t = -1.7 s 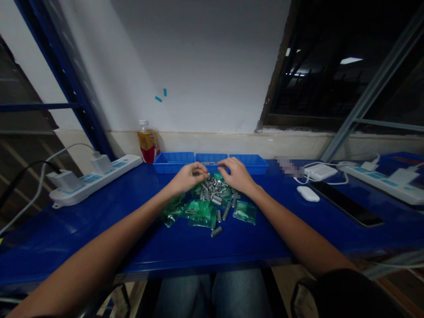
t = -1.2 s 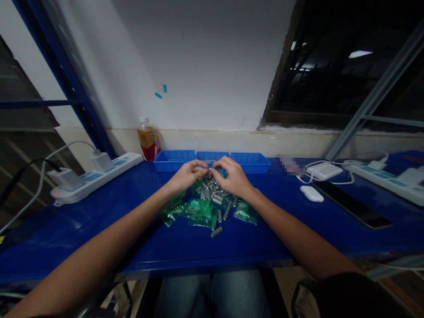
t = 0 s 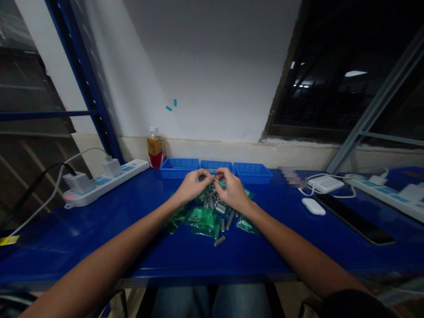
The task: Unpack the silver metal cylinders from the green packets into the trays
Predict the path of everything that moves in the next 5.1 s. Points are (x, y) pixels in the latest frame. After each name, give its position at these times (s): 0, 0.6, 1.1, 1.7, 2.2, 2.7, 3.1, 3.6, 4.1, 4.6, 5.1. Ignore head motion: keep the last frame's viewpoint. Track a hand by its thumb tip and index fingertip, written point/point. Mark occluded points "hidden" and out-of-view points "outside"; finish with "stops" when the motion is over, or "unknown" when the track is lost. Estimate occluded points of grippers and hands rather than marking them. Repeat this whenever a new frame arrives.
silver metal cylinder: (215, 176) (234, 162) (208, 167) (206, 167) hidden hidden hidden hidden hidden hidden hidden
left hand: (213, 176)/(212, 180) (212, 191)/(211, 188) (202, 189)/(210, 191) (201, 188)/(210, 190) (205, 187)/(210, 190) (204, 188)/(209, 190) (205, 188)/(209, 191) (203, 190)/(208, 190) (206, 189)/(209, 191) (204, 189)/(208, 189) (204, 181)/(208, 183)
right hand: (216, 181)/(213, 173) (234, 165)/(233, 162) (210, 169)/(207, 168) (211, 167)/(206, 169) (209, 175)/(205, 174) (213, 174)/(209, 176) (209, 174)/(208, 173) (205, 164)/(207, 165) (203, 170)/(199, 157) (203, 172)/(197, 161) (203, 159)/(202, 151)

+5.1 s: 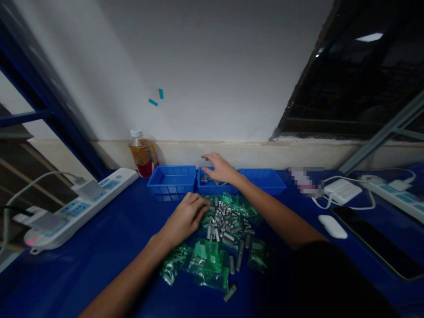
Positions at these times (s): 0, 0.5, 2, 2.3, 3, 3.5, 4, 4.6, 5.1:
silver metal cylinder: hidden (227, 216) (227, 220) (225, 220) (167, 171) (212, 176) (212, 176) (213, 177) hidden
left hand: (208, 208)/(211, 208) (221, 216)/(223, 219) (222, 223)/(225, 223) (222, 225)/(227, 213) (170, 172)/(168, 172) (209, 181)/(213, 180) (209, 182)/(209, 181) (212, 184)/(215, 181) (211, 181)/(209, 180)
right hand: (204, 171)/(201, 160) (229, 219)/(225, 218) (228, 228)/(226, 221) (230, 222)/(227, 222) (231, 221)/(227, 218) (231, 218)/(227, 217) (230, 222)/(227, 221) stops

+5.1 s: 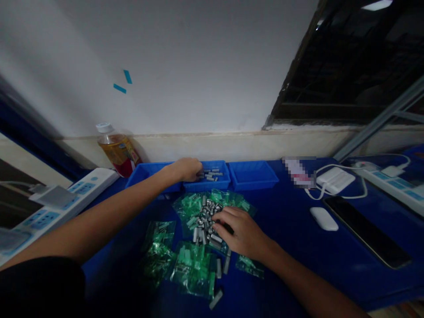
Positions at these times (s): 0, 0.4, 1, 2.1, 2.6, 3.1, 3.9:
silver metal cylinder: hidden hidden hidden hidden (220, 245) (210, 236) (198, 173)
left hand: (199, 178)/(197, 177) (198, 175)/(200, 173) (207, 230)/(217, 228) (205, 233)/(213, 234) (206, 236)/(213, 237) (206, 240)/(213, 233) (210, 251)/(213, 243)
right hand: (215, 225)/(213, 224) (215, 226)/(213, 224) (218, 238)/(214, 236) (216, 236)/(212, 232) (218, 253)/(220, 247) (214, 234)/(216, 235) (201, 177)/(201, 177)

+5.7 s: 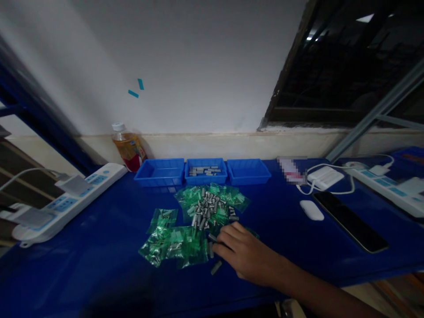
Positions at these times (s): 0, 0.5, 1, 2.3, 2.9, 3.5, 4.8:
silver metal cylinder: hidden (209, 210) (217, 201) (202, 213) (203, 212) (205, 213) (206, 222)
right hand: (228, 254)/(214, 250) (221, 216)/(208, 209) (218, 196)/(222, 196) (209, 218)/(205, 213) (208, 219)/(206, 211) (215, 202)/(212, 205) (214, 173)/(211, 176)

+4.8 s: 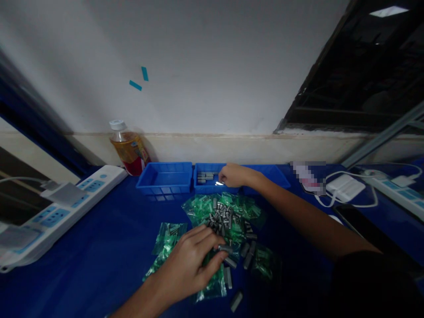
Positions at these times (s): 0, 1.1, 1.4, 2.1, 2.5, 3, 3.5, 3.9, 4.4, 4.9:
silver metal cylinder: (225, 248) (219, 236) (221, 240) (217, 235) (231, 174) (232, 167) (232, 160) hidden hidden hidden
left hand: (223, 252)/(226, 252) (216, 240)/(221, 235) (216, 236)/(213, 248) (215, 236)/(214, 242) (217, 235)/(218, 234) (221, 246)/(223, 248) (222, 250)/(225, 250) stops
right hand: (226, 180)/(221, 184) (229, 238)/(223, 239) (224, 245)/(219, 242) (223, 245)/(219, 239) (233, 178)/(232, 176) (228, 171)/(228, 168) (232, 164)/(232, 162) (231, 167)/(231, 166) (228, 173)/(229, 170) (228, 174)/(229, 168)

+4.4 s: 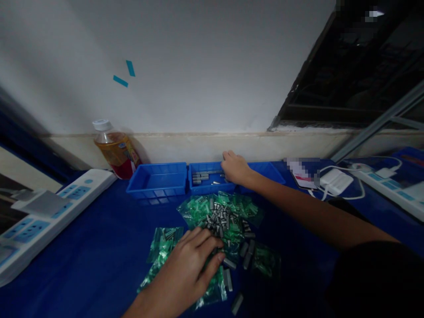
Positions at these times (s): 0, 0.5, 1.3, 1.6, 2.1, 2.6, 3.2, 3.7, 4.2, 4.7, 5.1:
silver metal cylinder: hidden hidden hidden hidden hidden (226, 235) (224, 236) (224, 243) (219, 238) (217, 173) (210, 172)
left hand: (221, 254)/(225, 253) (221, 252)/(224, 252) (213, 249)/(219, 250) (213, 253)/(217, 248) (207, 241)/(216, 238) (217, 240)/(224, 233) (218, 242)/(223, 236) (218, 244)/(220, 247) (215, 242)/(218, 241) (216, 238)/(217, 228) (210, 239)/(214, 233)
right hand: (224, 172)/(224, 169) (224, 173)/(224, 167) (227, 173)/(227, 170) (226, 170)/(225, 167) (235, 223)/(233, 224) (230, 240)/(225, 238) (231, 243)/(228, 241) (228, 248)/(225, 244) (226, 249)/(223, 240) (218, 173)/(219, 171) (214, 171)/(214, 172)

